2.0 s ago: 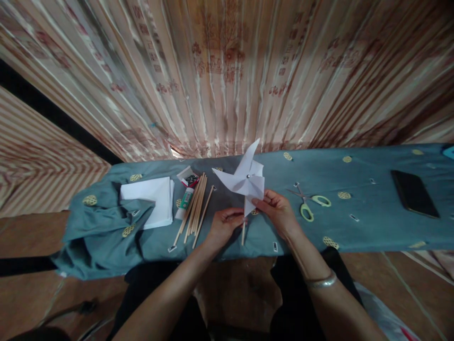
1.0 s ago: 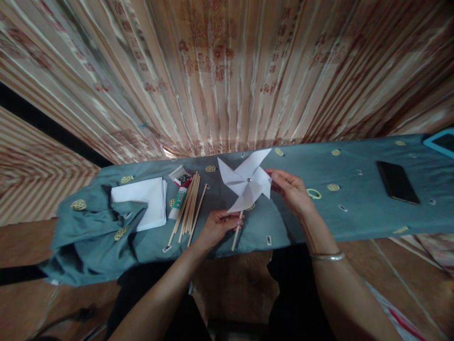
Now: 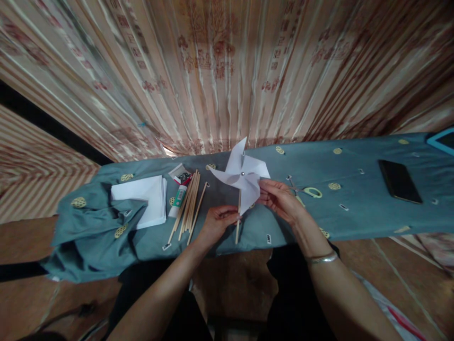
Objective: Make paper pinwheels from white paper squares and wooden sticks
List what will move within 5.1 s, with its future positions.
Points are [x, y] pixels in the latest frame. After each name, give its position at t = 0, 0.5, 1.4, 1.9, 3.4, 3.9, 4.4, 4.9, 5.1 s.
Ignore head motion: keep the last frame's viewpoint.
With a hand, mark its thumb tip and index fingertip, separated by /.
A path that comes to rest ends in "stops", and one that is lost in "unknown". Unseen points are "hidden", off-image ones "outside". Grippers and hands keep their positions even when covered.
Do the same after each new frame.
white paper pinwheel on a wooden stick: [242, 179] [241, 178] [242, 180] [241, 179] [240, 225] stops
left hand: [245, 217]/[241, 213] [244, 214]/[241, 210] [245, 216]/[241, 213] [243, 215]/[241, 212] [245, 267]/[245, 263] [243, 264]/[247, 261] stops
right hand: [258, 184]/[257, 187] [261, 189]/[256, 194] [258, 187]/[257, 187] [250, 195]/[248, 200] [255, 210]/[256, 209] [247, 210]/[254, 199] [240, 219]/[260, 212] stops

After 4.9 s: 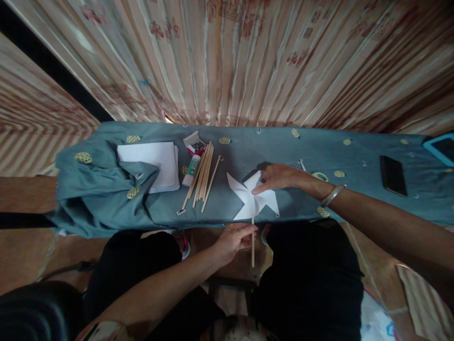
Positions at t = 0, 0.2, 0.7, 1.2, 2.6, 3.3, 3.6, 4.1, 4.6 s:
white paper pinwheel on a wooden stick: [253, 199] [253, 199] [252, 198] [253, 197] [253, 198] [253, 199] [256, 196] [262, 168] [255, 155]
left hand: [260, 228]/[257, 230] [260, 227]/[258, 229] [261, 227]/[258, 231] [261, 226]/[258, 232] [262, 227]/[258, 231] [261, 228]/[258, 231] [262, 228]/[260, 229] [268, 201]/[263, 205] [264, 183]/[258, 189]
right hand: [252, 195]/[271, 190] [253, 194]/[270, 190] [251, 196]/[272, 188] [252, 195]/[272, 188] [252, 194]/[270, 190] [251, 193]/[272, 190] [257, 179]/[275, 187] [292, 155]/[280, 164] [275, 156]/[272, 162]

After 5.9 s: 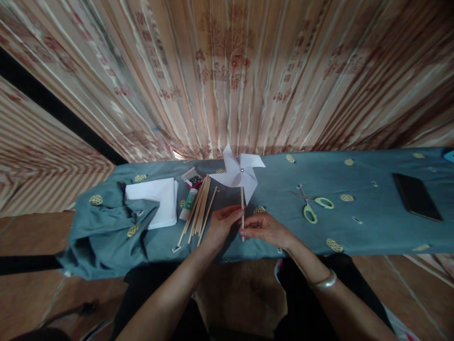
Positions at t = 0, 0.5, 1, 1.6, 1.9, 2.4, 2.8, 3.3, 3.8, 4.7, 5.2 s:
white paper pinwheel on a wooden stick: [242, 176] [245, 177] [250, 180] [251, 180] [250, 180] [258, 185] [253, 181] [248, 176] [253, 180] [255, 181] [251, 179]
left hand: [247, 211]/[244, 209] [251, 217]/[247, 213] [253, 220]/[250, 216] [254, 221]/[250, 216] [252, 220]/[249, 216] [257, 226]/[253, 222] [252, 221]/[249, 216] [248, 217]/[246, 213] [252, 221]/[248, 218] [252, 223]/[248, 219] [250, 220]/[247, 215]
right hand: [238, 237]/[242, 238] [261, 202]/[257, 204] [270, 191]/[267, 190] [268, 194]/[267, 193] [260, 201]/[259, 204] [283, 181]/[285, 178] [277, 186]/[277, 187] [260, 200]/[257, 206] [288, 185]/[284, 188] [277, 187]/[276, 188] [270, 194]/[268, 200]

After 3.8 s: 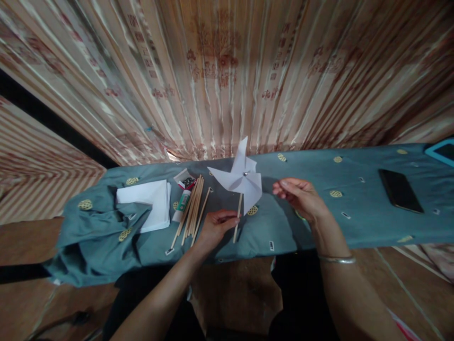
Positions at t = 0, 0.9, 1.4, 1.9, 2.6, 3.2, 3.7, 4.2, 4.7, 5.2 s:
white paper pinwheel on a wooden stick: [244, 180] [246, 181] [241, 179] [240, 179] [240, 180] [257, 190] [252, 186] [249, 183] [247, 183] [252, 186]
left hand: [243, 220]/[240, 217] [243, 223]/[240, 219] [241, 219]/[239, 215] [241, 220]/[239, 216] [240, 220]/[239, 216] [246, 231]/[245, 229] [242, 226]/[241, 224] [240, 224]/[240, 221] [240, 224]/[239, 220] [245, 230]/[243, 227]
right hand: [276, 184]/[273, 187] [266, 186]/[266, 187] [259, 193]/[259, 199] [254, 198]/[254, 202] [269, 199]/[266, 205] [282, 178]/[278, 180] [272, 185]/[272, 190] [265, 190]/[264, 194] [254, 197]/[252, 203] [278, 179]/[276, 177]

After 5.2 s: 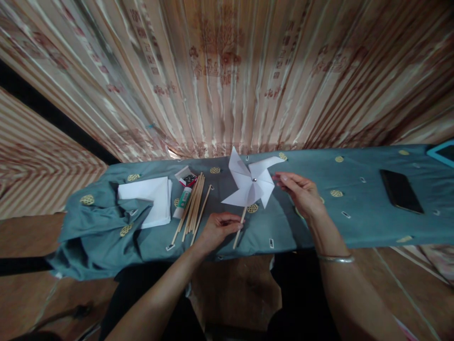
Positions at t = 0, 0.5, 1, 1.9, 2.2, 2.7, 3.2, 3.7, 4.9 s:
white paper pinwheel on a wooden stick: [253, 184] [252, 184] [249, 182] [242, 177] [247, 181] [259, 189] [254, 185] [251, 183] [249, 184]
left hand: [246, 226]/[244, 224] [243, 225]/[243, 222] [242, 222]/[241, 220] [239, 217]/[237, 214] [243, 223]/[241, 219] [247, 230]/[246, 227] [243, 225]/[243, 223] stops
right hand: [280, 177]/[278, 175] [272, 185]/[270, 185] [265, 186]/[265, 189] [258, 192]/[255, 200] [293, 175]/[292, 176] [279, 184]/[276, 181] [271, 187]/[268, 187] [265, 191]/[263, 192] [251, 196]/[250, 203]

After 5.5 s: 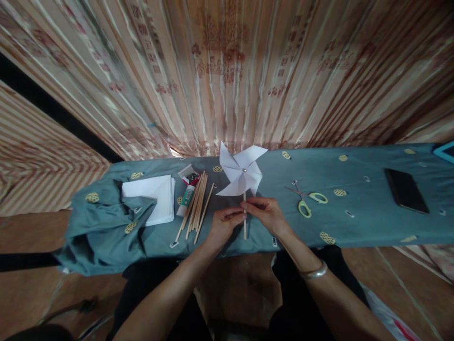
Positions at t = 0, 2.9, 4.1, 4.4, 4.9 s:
white paper pinwheel on a wooden stick: [244, 175] [342, 165] stops
white paper square: [153, 197] [153, 197] [151, 203] [226, 206] [250, 221]
left hand: [249, 215]/[246, 211] [262, 293]/[256, 292] [241, 284]/[243, 284] [228, 250]/[232, 243] [239, 238]/[246, 231]
right hand: [240, 207]/[241, 207] [209, 281]/[200, 277] [164, 221]/[164, 221] [255, 230]/[247, 219] [261, 254]/[254, 242]

